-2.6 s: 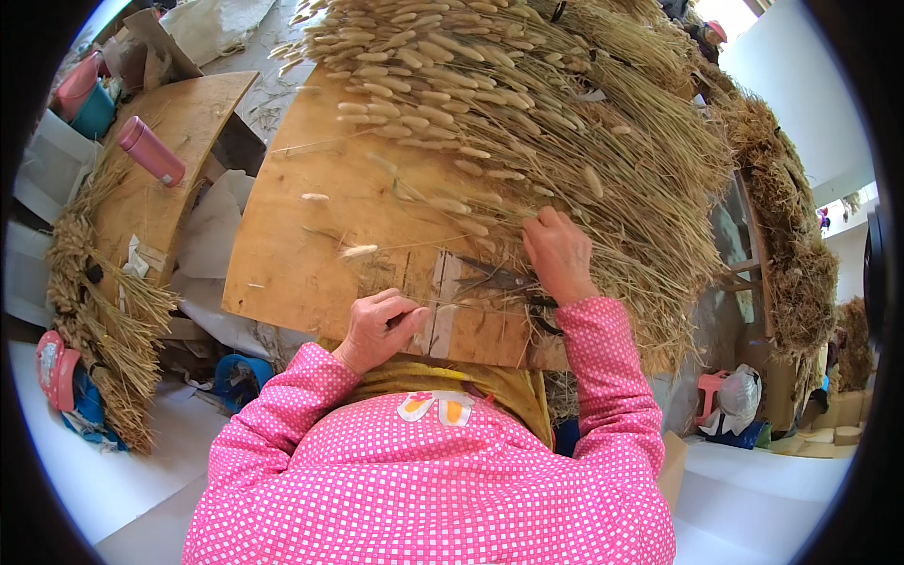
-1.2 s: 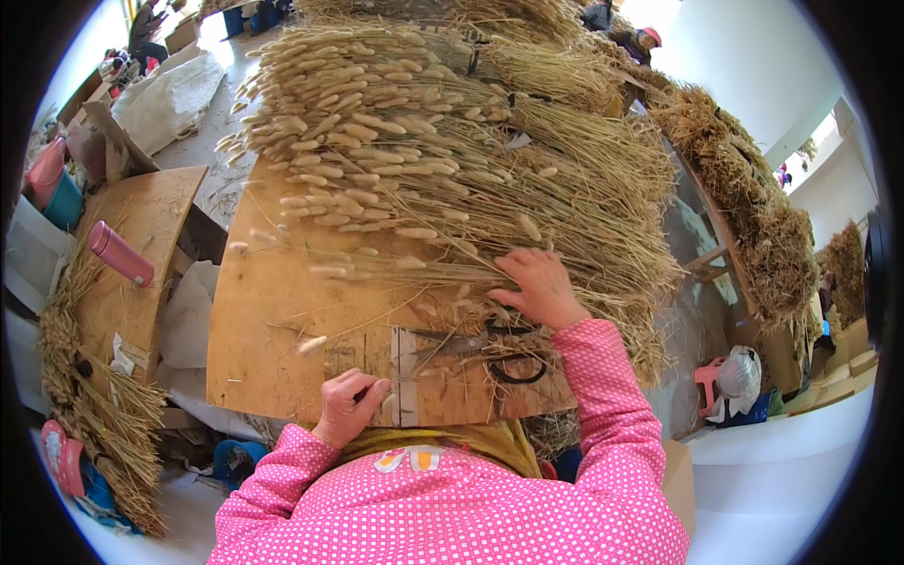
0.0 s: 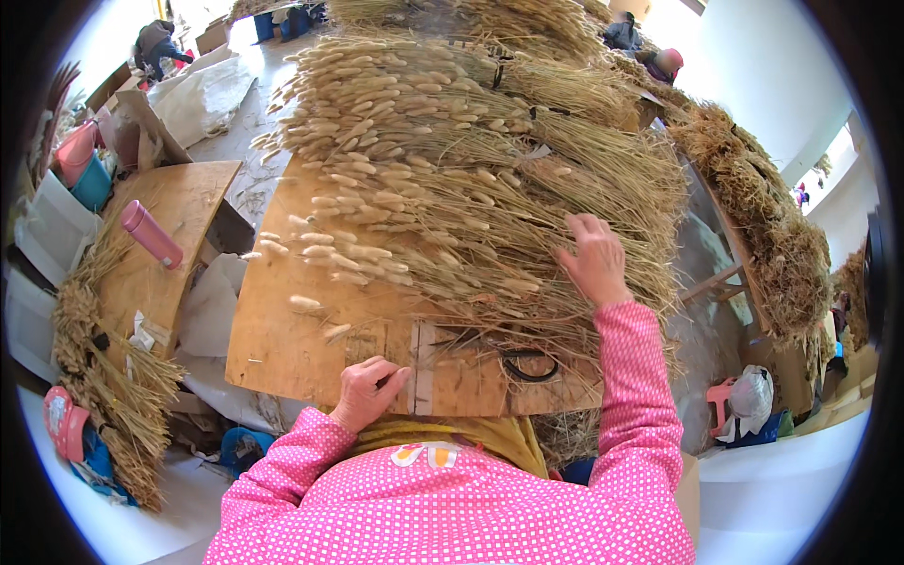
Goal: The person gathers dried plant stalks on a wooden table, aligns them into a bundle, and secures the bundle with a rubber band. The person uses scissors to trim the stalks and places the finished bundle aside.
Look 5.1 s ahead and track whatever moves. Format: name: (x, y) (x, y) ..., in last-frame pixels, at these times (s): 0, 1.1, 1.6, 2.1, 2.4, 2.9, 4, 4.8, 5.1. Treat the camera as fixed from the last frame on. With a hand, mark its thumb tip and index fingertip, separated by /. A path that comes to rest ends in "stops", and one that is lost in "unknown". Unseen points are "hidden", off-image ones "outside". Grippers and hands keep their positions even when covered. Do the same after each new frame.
loose bunch of dried bunny-tail grass: (494, 226) (453, 224) (431, 302) (458, 235) (459, 244) (459, 270) (453, 225) (472, 269) (468, 276)
left hand: (406, 373)/(398, 375) (415, 372)/(407, 371) (421, 381)/(418, 375) stops
right hand: (554, 258)/(568, 225) (605, 305)/(616, 256) (547, 379)/(552, 347) (554, 288)/(551, 258) (564, 295)/(563, 278) (558, 320)/(558, 295) (592, 280)/(587, 265) (591, 299)/(587, 286) (566, 320)/(562, 307)

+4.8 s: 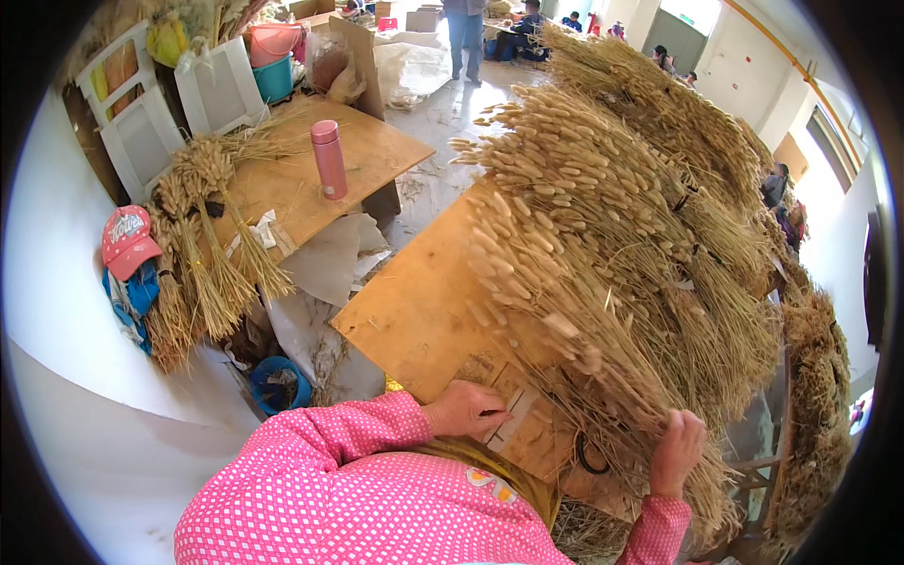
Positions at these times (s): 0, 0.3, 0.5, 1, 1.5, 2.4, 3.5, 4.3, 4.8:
loose bunch of dried bunny-tail grass: (593, 353) (587, 357) (577, 352) (585, 332) (611, 305) (628, 340) stops
left hand: (507, 418)/(496, 414) (506, 417)/(497, 414) (505, 416)/(495, 414) (506, 418)/(494, 416) (502, 420)/(495, 417) (426, 282)/(424, 271) (535, 292)/(546, 259) (516, 360)/(523, 339) (518, 369)/(525, 349)
right hand: (667, 423)/(671, 411) (639, 431)/(644, 419) (582, 447)/(596, 424) (587, 404)/(592, 411) (631, 377)/(636, 378) (535, 449)/(541, 448) (484, 445)/(485, 439) stops

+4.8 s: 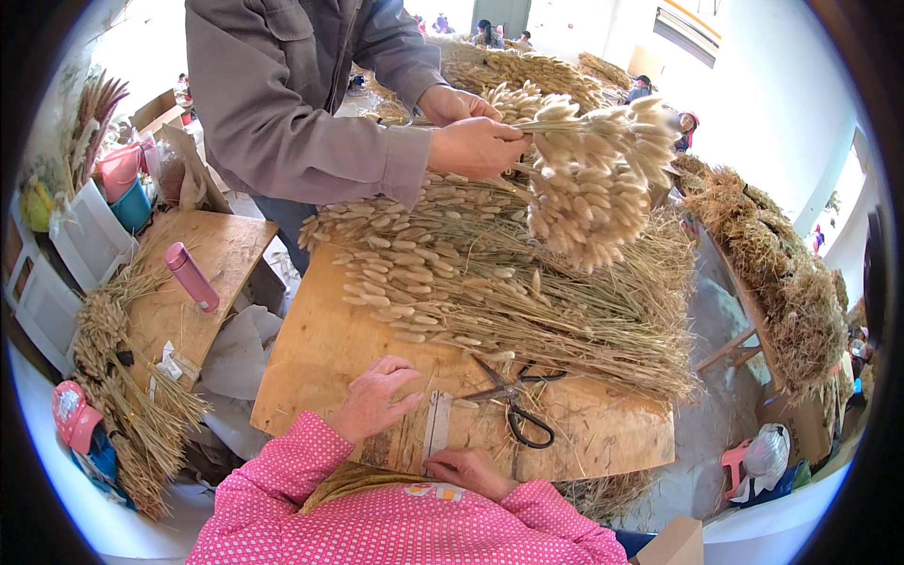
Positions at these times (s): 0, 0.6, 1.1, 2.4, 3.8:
left hand: (419, 398)/(417, 377) (419, 394)/(419, 369) (410, 322)/(411, 291) (431, 375)/(430, 350) (412, 402)/(408, 385)

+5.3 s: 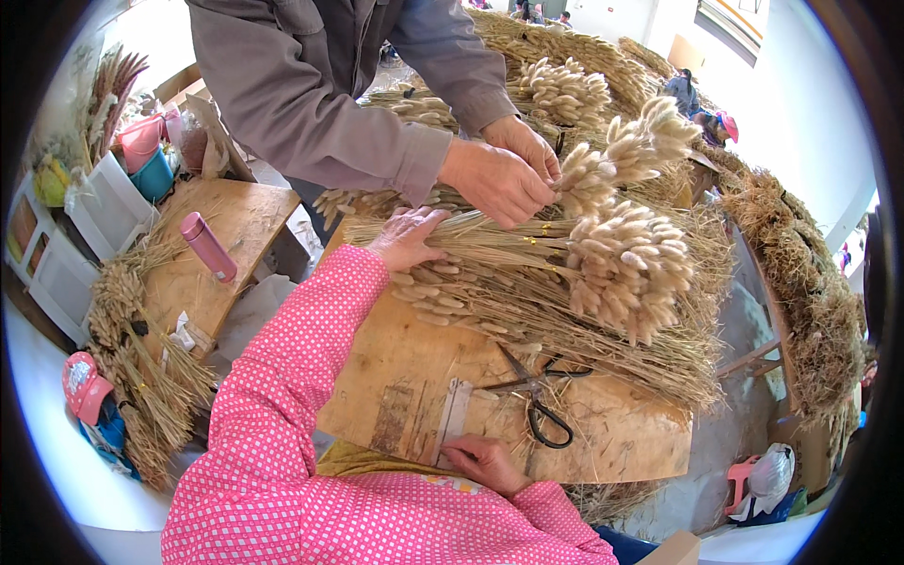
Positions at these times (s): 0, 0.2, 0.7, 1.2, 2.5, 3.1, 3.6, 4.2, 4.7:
tied bundle of bunny-tail grass: (530, 247) (524, 242) (525, 235) (532, 242) (512, 253) (456, 227) (414, 248) (385, 303) (378, 322)
left hand: (443, 257)/(447, 209) (434, 255)/(433, 211) (435, 262)/(432, 219) (434, 293)/(431, 247) (469, 333)/(480, 322) (444, 329)/(488, 274) (438, 342)/(471, 304) (397, 298)/(401, 273) (364, 307)/(384, 277)
right hand: (449, 454)/(447, 447) (450, 454)/(446, 446) (449, 452)/(447, 446) (450, 451)/(447, 445) (453, 389)/(479, 350) (496, 396)/(482, 351) (473, 393)/(445, 390) (483, 425)/(474, 412) (459, 414)/(449, 404)

